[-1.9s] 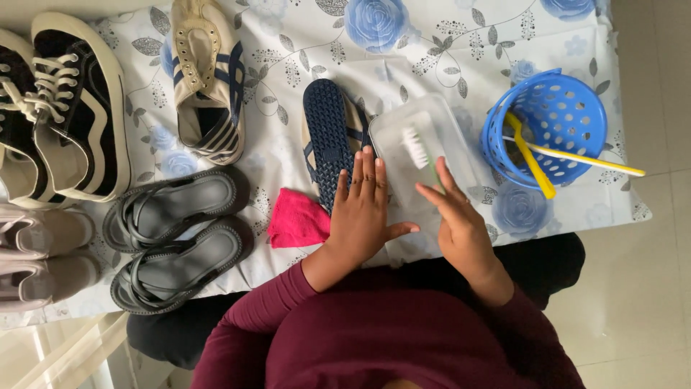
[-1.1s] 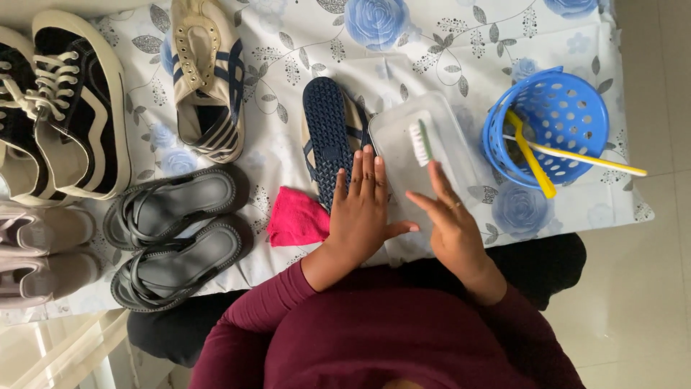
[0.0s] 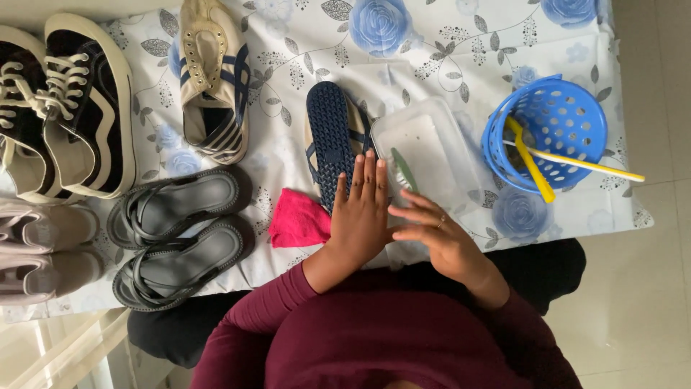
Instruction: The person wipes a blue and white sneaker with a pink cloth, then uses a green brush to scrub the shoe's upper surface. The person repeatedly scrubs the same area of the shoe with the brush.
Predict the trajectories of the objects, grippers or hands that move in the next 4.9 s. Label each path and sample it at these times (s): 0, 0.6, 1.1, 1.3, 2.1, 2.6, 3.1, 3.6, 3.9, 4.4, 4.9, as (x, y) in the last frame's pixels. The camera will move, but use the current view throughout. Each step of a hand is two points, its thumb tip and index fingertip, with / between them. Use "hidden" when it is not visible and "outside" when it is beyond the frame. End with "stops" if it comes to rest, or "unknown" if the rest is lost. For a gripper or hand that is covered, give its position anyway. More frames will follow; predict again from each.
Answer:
green brush with white bristles: (408, 180) (417, 167) (409, 171) (410, 167) (430, 158) (440, 150) (423, 159) (407, 177) (365, 204) stops
left hand: (403, 228)/(380, 164) (410, 230)/(381, 161) (415, 231)/(380, 162) (415, 232)/(380, 162) (419, 233)/(380, 161) (419, 235)/(379, 161) (418, 232)/(381, 161) (406, 226)/(359, 155) (335, 192)/(305, 143) (331, 178)/(310, 139) (337, 178)/(328, 131)
right hand: (415, 226)/(388, 232) (420, 245)/(402, 223) (423, 255)/(406, 240) (414, 243)/(410, 238) (426, 232)/(424, 235) (429, 217)/(427, 220) (457, 220)/(442, 221) (453, 242)/(452, 220) (383, 261)/(358, 261) (407, 243)/(375, 211) (398, 237)/(376, 210)

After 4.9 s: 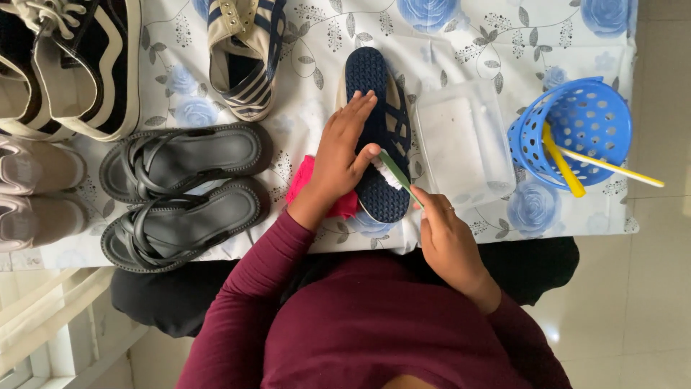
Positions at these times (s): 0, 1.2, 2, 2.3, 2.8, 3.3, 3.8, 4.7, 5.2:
green brush with white bristles: (396, 176) (391, 166) (390, 173) (386, 177) (374, 184) (388, 168) (390, 169) (378, 169) (375, 170)
left hand: (383, 148)/(376, 98) (366, 150)/(380, 108) (376, 155)/(380, 113) (374, 150)/(380, 112) (373, 148)/(379, 112) (374, 148)/(380, 111) (353, 139)/(376, 111) (334, 131)/(365, 107) (334, 132)/(367, 108)
right hand: (428, 217)/(409, 187) (417, 198)/(397, 166) (417, 203)/(394, 175) (402, 191)/(392, 177) (403, 215)/(375, 189) (416, 202)/(389, 172) (417, 205)/(391, 176) (419, 208)/(374, 179) (410, 208)/(370, 182)

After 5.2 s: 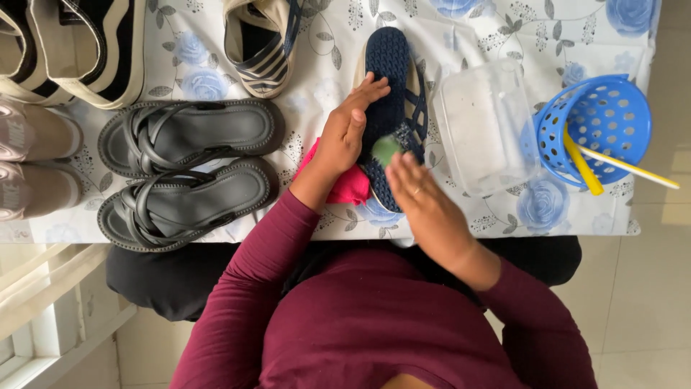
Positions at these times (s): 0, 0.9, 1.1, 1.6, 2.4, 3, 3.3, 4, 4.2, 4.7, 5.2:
green brush with white bristles: (391, 157) (397, 150) (407, 140) (399, 166) (403, 179) (399, 185) (398, 188) (413, 170) (417, 165) (411, 156) (409, 154)
left hand: (357, 112)/(389, 91) (370, 116)/(394, 90) (375, 121)/(395, 92) (381, 130)/(396, 96) (377, 122)/(393, 95) stops
right hand: (424, 197)/(386, 169) (428, 195)/(395, 163) (436, 186)/(405, 149) (426, 207)/(397, 176) (435, 217)/(404, 188) (437, 222)/(402, 191) (433, 219)/(403, 188) (443, 210)/(417, 176) (441, 207)/(424, 168) (430, 203)/(407, 168) (426, 194)/(406, 165)

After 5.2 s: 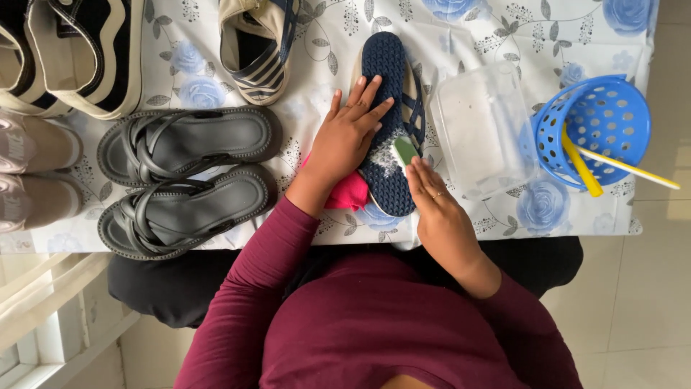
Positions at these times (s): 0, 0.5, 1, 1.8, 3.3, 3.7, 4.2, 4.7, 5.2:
green brush with white bristles: (408, 158) (391, 174) (405, 160) (384, 171) (392, 139) (374, 155) (399, 139) (396, 155) (483, 155)
left hand: (377, 125)/(393, 99) (378, 124)/(393, 98) (377, 125)/(393, 99) (356, 120)/(390, 100) (356, 107)/(375, 84) (365, 109)/(376, 80) (359, 113)/(375, 82) (368, 124)/(381, 89) (413, 156)/(411, 108)
right hand: (425, 198)/(405, 169) (421, 210)/(396, 182) (427, 202)/(402, 173) (407, 205)/(380, 182) (413, 183)/(389, 153) (395, 190)/(369, 167) (420, 177)/(394, 152) (426, 192)/(393, 170) (502, 201)/(500, 157)

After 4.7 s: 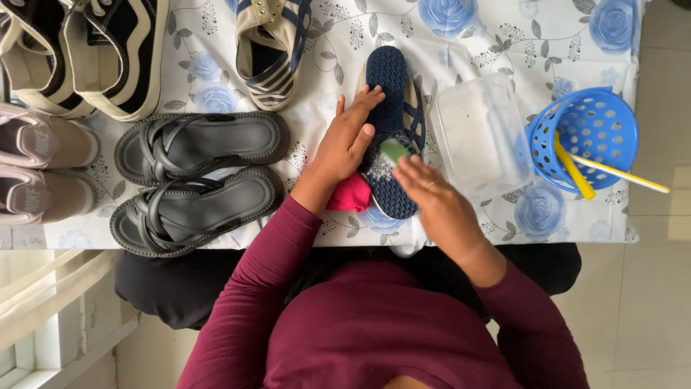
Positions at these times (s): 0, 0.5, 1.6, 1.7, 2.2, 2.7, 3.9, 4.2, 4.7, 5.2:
green brush with white bristles: (398, 158) (480, 157) (479, 157) (479, 146) (466, 143) (473, 149) (452, 147) (463, 149) (466, 148) (471, 146)
left hand: (372, 126)/(385, 96) (414, 158)/(413, 113) (439, 195)/(447, 183) (442, 202)/(452, 179) (443, 199)/(446, 182) (395, 148)/(393, 114) stops
right hand: (426, 194)/(395, 172) (499, 202)/(497, 158) (501, 196)/(497, 149) (499, 185)/(490, 141) (481, 178)/(483, 121) (493, 191)/(504, 132) (456, 203)/(439, 172) (470, 194)/(459, 161) (457, 198)/(432, 192) (461, 194)/(439, 185)

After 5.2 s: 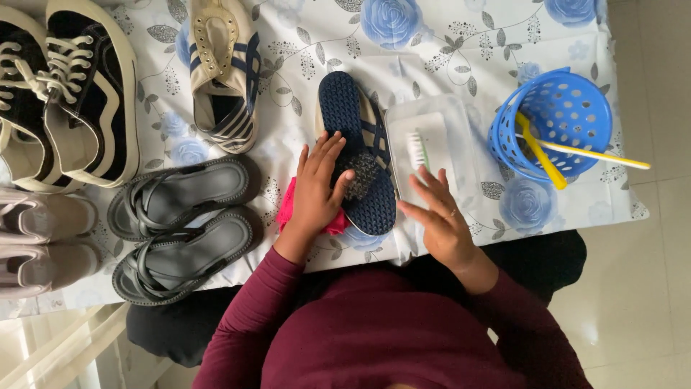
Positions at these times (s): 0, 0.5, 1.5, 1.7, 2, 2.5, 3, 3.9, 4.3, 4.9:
green brush with white bristles: (420, 160) (438, 160) (358, 183) (358, 185) (357, 191) (353, 186) (346, 172) (346, 167) (356, 173) (360, 173)
left hand: (354, 171)/(345, 140) (353, 170)/(344, 138) (308, 171)/(328, 135) (311, 170)/(327, 136) (313, 168)/(328, 135) (306, 172)/(328, 137) (310, 170)/(330, 135) (334, 156)/(345, 133) (335, 155)/(345, 132) (343, 153)/(344, 131)
right hand: (419, 208)/(395, 203) (429, 210)/(407, 207) (395, 222)/(363, 196) (391, 216)/(367, 189) (382, 226)/(359, 201) (376, 217)/(357, 195) (367, 202)/(347, 181) (374, 193)/(349, 173) (392, 199)/(358, 177) (390, 206)/(361, 178)

